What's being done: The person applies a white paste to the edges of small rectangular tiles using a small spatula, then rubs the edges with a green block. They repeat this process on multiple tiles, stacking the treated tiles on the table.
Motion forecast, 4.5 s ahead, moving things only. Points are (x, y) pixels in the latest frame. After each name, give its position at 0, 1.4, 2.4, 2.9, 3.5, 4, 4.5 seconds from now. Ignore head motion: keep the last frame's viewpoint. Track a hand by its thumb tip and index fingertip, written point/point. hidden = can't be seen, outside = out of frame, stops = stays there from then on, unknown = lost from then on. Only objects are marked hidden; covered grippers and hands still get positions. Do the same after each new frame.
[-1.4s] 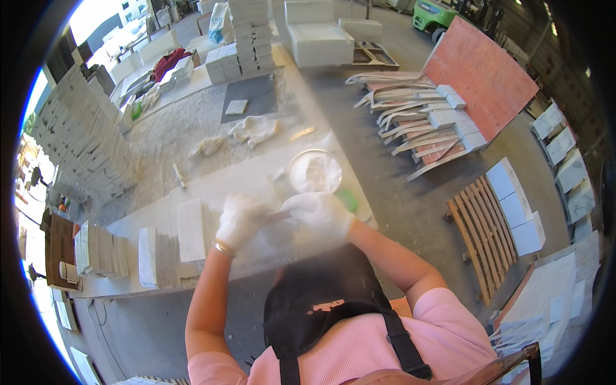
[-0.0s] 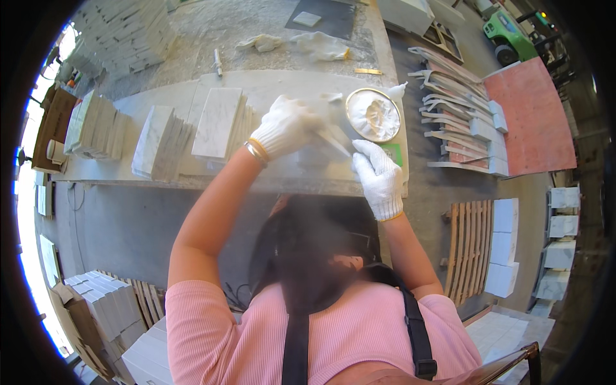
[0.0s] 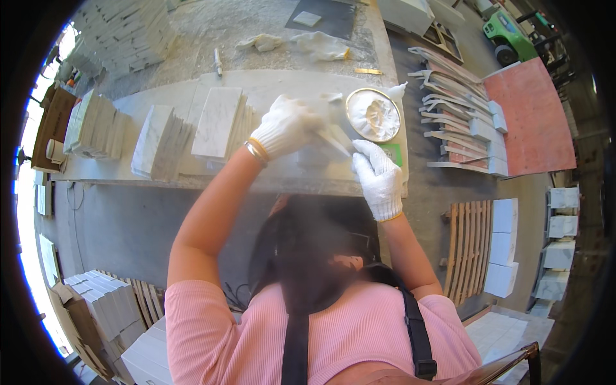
small metal spatula: (341, 138) (383, 139) (392, 129) stops
green sanding block: (391, 154) (391, 154) (391, 154) (391, 154) (382, 162) (355, 166) (357, 171)
white rectangular marble tile: (329, 142) (327, 152) (325, 157) (327, 162) (325, 166) stops
left hand: (306, 135)/(315, 128) (323, 148)/(329, 133) (320, 133)/(310, 122) (328, 149)/(333, 129) (332, 149)/(340, 139) stops
right hand: (356, 155)/(355, 141) (383, 166)/(384, 145) (398, 137)/(399, 129) (399, 162)/(404, 146) (384, 176)/(388, 153) (352, 170)/(354, 150) (353, 175)/(356, 154)

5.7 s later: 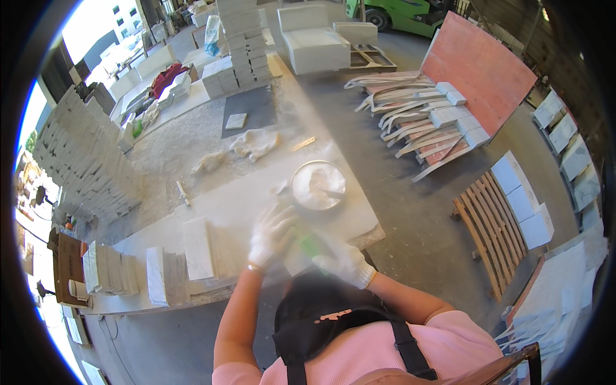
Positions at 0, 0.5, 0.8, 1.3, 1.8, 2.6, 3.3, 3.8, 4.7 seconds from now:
green sanding block: (311, 246) (309, 236) (312, 240) (319, 239) (327, 245) (343, 229) (361, 248) (358, 254) (342, 262)
white rectangular marble tile: (297, 253) (297, 251) (298, 252) (300, 247) (303, 250) (307, 240) (307, 238) (323, 292) (320, 297)
left hand: (294, 231)/(296, 219) (294, 232)/(296, 220) (294, 232)/(298, 220) (300, 229)/(302, 218) (300, 229)/(301, 218) (308, 240)/(309, 211) (312, 261)/(300, 219) (325, 285)/(322, 275) (323, 290)/(317, 282)
right hand: (314, 256)/(315, 227) (313, 250)/(316, 222) (316, 253)/(318, 227) (321, 245)/(321, 222) (326, 245)/(324, 223) (347, 224)/(341, 215) (369, 246)/(359, 230) (365, 259)/(357, 230) (351, 280)/(340, 244)

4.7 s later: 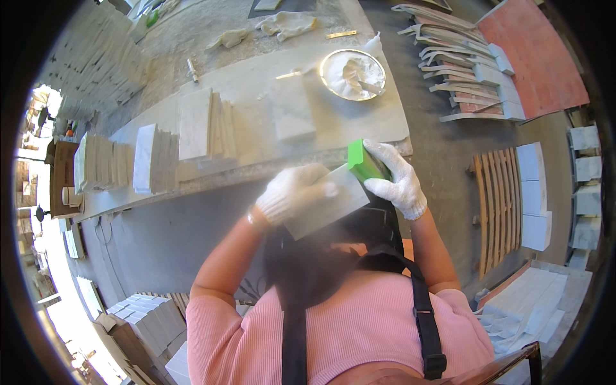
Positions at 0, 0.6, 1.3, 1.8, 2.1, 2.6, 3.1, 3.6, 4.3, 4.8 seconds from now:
green sanding block: (366, 163) (369, 162) (373, 155) (364, 162) (371, 152) (352, 130) (359, 120) stops
white rectangular marble tile: (327, 202) (330, 200) (330, 199) (330, 199) (330, 198) (319, 193) (320, 194) (326, 202) (332, 199) (324, 200)
left hand: (333, 193)/(327, 183) (337, 192)/(329, 181) (335, 191)/(329, 180) (337, 191)/(330, 179) (335, 190)/(327, 178) (323, 180)/(318, 176) (321, 180)/(320, 173) (329, 191)/(327, 185) (330, 195)/(334, 183) (322, 190)/(338, 181)
right hand: (369, 189)/(366, 143) (374, 191)/(370, 145) (371, 181)/(370, 138) (372, 192)/(366, 147) (372, 178)/(371, 137) (352, 146)/(348, 121) (346, 165)/(336, 134) (342, 153)/(333, 143) (356, 142)/(348, 152) (337, 200)/(317, 161)

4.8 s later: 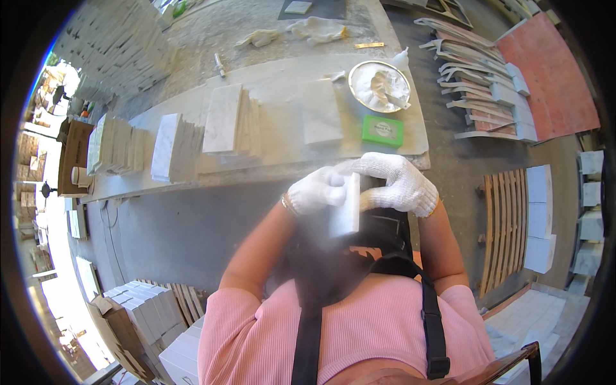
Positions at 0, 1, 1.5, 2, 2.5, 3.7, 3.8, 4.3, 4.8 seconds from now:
small metal spatula: (398, 102) (399, 102) (387, 101) (375, 112) (352, 129) (349, 129) (349, 129) (356, 129) (350, 124)
white rectangular marble tile: (346, 205) (336, 148) (329, 138) (328, 137) (342, 138) stops
left hand: (346, 195)/(360, 188) (336, 160)/(338, 142) (332, 145)/(332, 132) (333, 145)/(331, 128) (343, 149)/(342, 130) (340, 148)/(338, 125) (338, 149)/(336, 125) (344, 149)/(340, 127) (338, 152)/(345, 133)
right hand: (360, 206)/(344, 167) (405, 119)/(408, 103) (388, 98)/(397, 100) (396, 119)/(388, 106) (370, 128)/(357, 118) (370, 135)/(359, 121) (370, 135)/(359, 120) (377, 135)/(365, 120) (368, 137)/(361, 120)

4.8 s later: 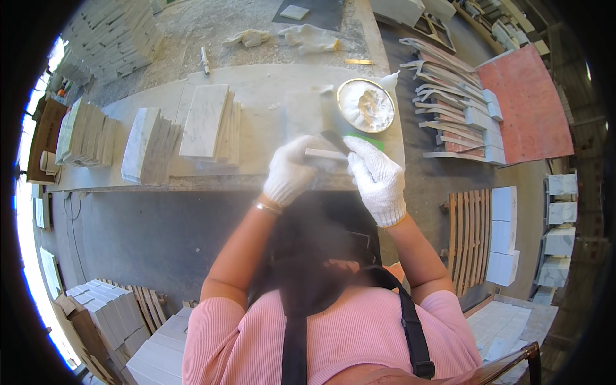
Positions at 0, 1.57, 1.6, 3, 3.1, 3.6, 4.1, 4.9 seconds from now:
small metal spatula: (336, 141) (325, 155) (323, 160) (390, 119) (388, 119) (386, 116) (381, 122) (386, 123)
white rectangular marble tile: (326, 158) (316, 170) (317, 172) (245, 173) (201, 144) (201, 120) (222, 121) (206, 120)
left hand: (318, 168)/(328, 149) (309, 165)/(314, 155) (312, 166)/(316, 154) (263, 154)/(260, 134) (221, 129)/(216, 108) (191, 99)/(190, 89) (238, 101)/(226, 91) (298, 156)/(288, 146)
right hand: (354, 156)/(349, 139) (335, 174)/(329, 155) (332, 177)/(326, 160) (401, 126)/(403, 119) (399, 126)/(401, 118) (394, 121)/(394, 114) (383, 122)/(383, 114) (321, 167)/(329, 150)

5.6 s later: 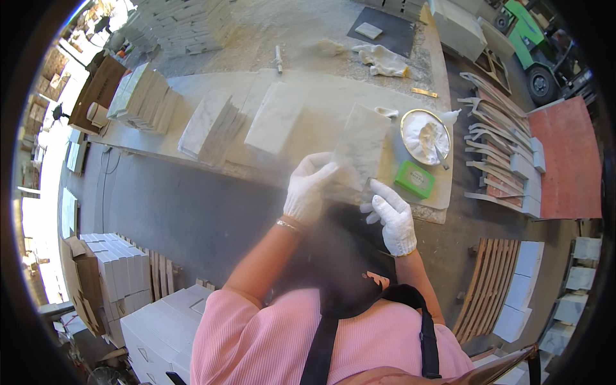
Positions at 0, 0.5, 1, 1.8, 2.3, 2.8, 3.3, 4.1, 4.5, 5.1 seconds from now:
white rectangular marble tile: (359, 146) (257, 113) (201, 120) (201, 120) (201, 120) (201, 120) hidden hidden hidden hidden
white rectangular marble tile: hidden (364, 145) (364, 145) (364, 145) (375, 174) (371, 192) (196, 118) stops
white rectangular marble tile: hidden hidden hidden hidden (374, 141) (374, 141) (374, 141) (374, 141) (374, 141) (372, 176)
left hand: (335, 161)/(338, 159) (225, 137)/(229, 130) (175, 129)/(179, 129) (345, 167)/(337, 156) (352, 192)/(351, 188) (356, 202)/(354, 183) (174, 119)/(180, 113) (318, 183)/(320, 168) (343, 162)/(341, 150) (354, 176)/(358, 168)
right hand: (377, 198)/(372, 183) (382, 197)/(378, 184) (385, 198)/(380, 186) (370, 194)/(373, 174) (379, 193)/(372, 183) (378, 215)/(373, 198) (388, 208)/(380, 196) (374, 190)/(379, 175) (374, 192)/(377, 175) (377, 205)/(377, 183)

